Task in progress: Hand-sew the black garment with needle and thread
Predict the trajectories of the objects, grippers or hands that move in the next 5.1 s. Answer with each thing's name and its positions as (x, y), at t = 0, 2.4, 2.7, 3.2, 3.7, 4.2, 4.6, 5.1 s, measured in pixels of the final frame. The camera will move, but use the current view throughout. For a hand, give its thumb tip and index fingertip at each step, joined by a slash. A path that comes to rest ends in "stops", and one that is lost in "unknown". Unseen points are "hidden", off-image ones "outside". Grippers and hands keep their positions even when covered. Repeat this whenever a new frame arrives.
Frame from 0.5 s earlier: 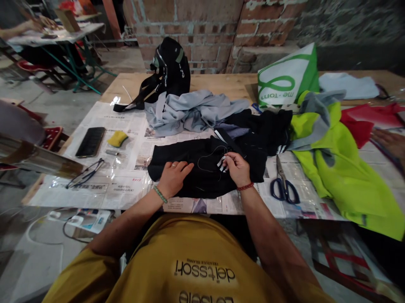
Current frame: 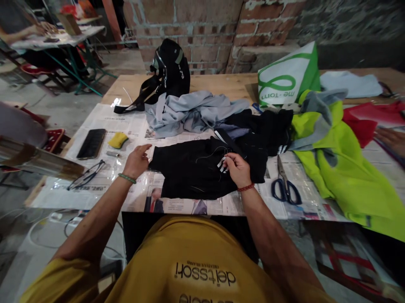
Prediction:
needle with white thread: (225, 157) hidden (201, 201) (201, 201) (204, 180) (206, 178) stops
left hand: (145, 158)/(153, 146) (196, 176)/(201, 169) (204, 175)/(204, 174) (202, 169)/(204, 171) (202, 171)/(204, 172) (203, 173)/(206, 173) (204, 174)/(207, 175) (204, 175)/(207, 177)

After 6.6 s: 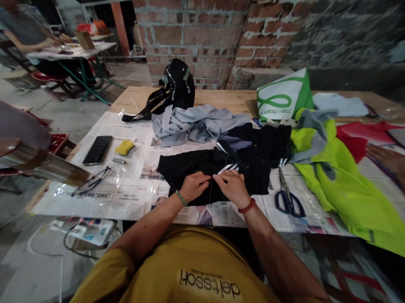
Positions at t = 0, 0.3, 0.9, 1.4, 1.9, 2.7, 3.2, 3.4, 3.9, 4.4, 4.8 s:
needle with white thread: (212, 177) (212, 177) (212, 175) (212, 170) (216, 147) (235, 88) (249, 55) (255, 37) (252, 31) (220, 145) (231, 153)
left hand: (207, 181)/(213, 179) (207, 181)/(212, 180) (209, 180)/(212, 180) (210, 180)/(212, 181) (209, 178)/(209, 181) (209, 178)/(209, 180) (209, 179)/(209, 181) (210, 179)/(210, 181) (209, 179)/(210, 181) (211, 183)/(213, 186) (214, 195)/(217, 197)
right hand: (214, 176)/(215, 182) (214, 177)/(212, 179) (215, 171)/(214, 174) (212, 163)/(213, 165) (216, 143)/(217, 145) (235, 86)/(234, 88) (249, 57)/(248, 57) (255, 38)/(253, 39) (253, 33)/(251, 34) (222, 143)/(221, 145) (233, 154)/(230, 154)

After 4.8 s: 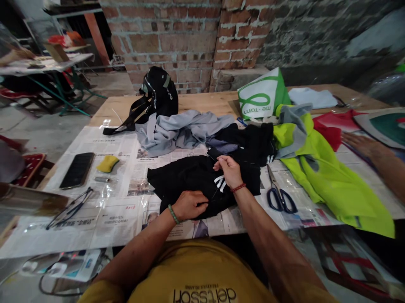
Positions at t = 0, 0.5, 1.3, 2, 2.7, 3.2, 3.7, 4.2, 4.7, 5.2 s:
needle with white thread: (218, 158) (216, 160) (215, 161) (223, 156) (224, 156) (219, 160) (217, 159) (200, 178) (203, 190) (203, 194)
left hand: (206, 204)/(209, 205) (206, 203)/(208, 201) (140, 193)/(149, 182) (193, 191)/(198, 190) (197, 195)/(199, 194) (194, 196)/(198, 196) (197, 198)/(199, 197) (200, 201)/(202, 201) stops
right hand: (220, 159)/(218, 159) (217, 161)/(214, 162) (216, 162)/(214, 162) (225, 156)/(223, 158) (225, 156)/(224, 156) (218, 160)/(219, 158) (217, 160)/(218, 159) (205, 179)/(200, 180) (209, 191)/(203, 193) (206, 194)/(202, 196)

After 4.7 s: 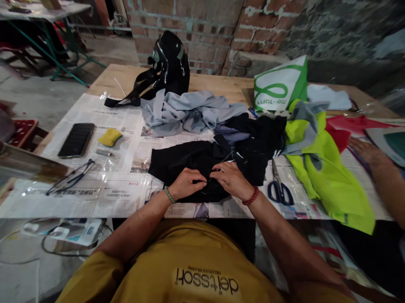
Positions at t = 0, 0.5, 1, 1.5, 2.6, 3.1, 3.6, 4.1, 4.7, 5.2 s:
left hand: (206, 183)/(208, 184) (206, 183)/(208, 184) (208, 185)/(208, 185) (207, 184)/(208, 184) (205, 178)/(205, 180) (203, 175)/(204, 177) (202, 176)/(204, 178) (204, 178)/(206, 178) stops
right hand: (216, 175)/(209, 177) (214, 178)/(208, 180) (211, 176)/(208, 168) (206, 167)/(209, 174) (207, 170)/(206, 177) (211, 183)/(208, 173) (206, 180)/(204, 177) (208, 180)/(205, 180) stops

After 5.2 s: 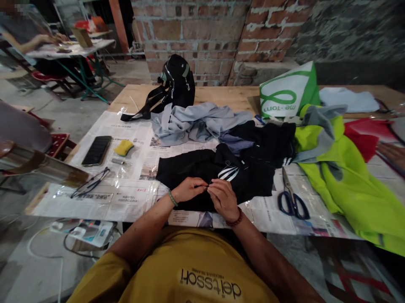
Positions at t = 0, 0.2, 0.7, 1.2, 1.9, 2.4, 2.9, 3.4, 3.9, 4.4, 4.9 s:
needle with white thread: (208, 185) (209, 184) (208, 184) (207, 183) (219, 160) (242, 127) (258, 99) (257, 89) (267, 67) (254, 81) (211, 158)
right hand: (211, 191)/(207, 190) (212, 189)/(208, 188) (212, 188)/(208, 187) (211, 185)/(207, 186) (220, 158)/(219, 159) (242, 125)/(242, 126) (258, 97)/(258, 98) (257, 88)/(257, 89) (267, 67)/(268, 69) (252, 84)/(252, 86) (212, 158)/(211, 158)

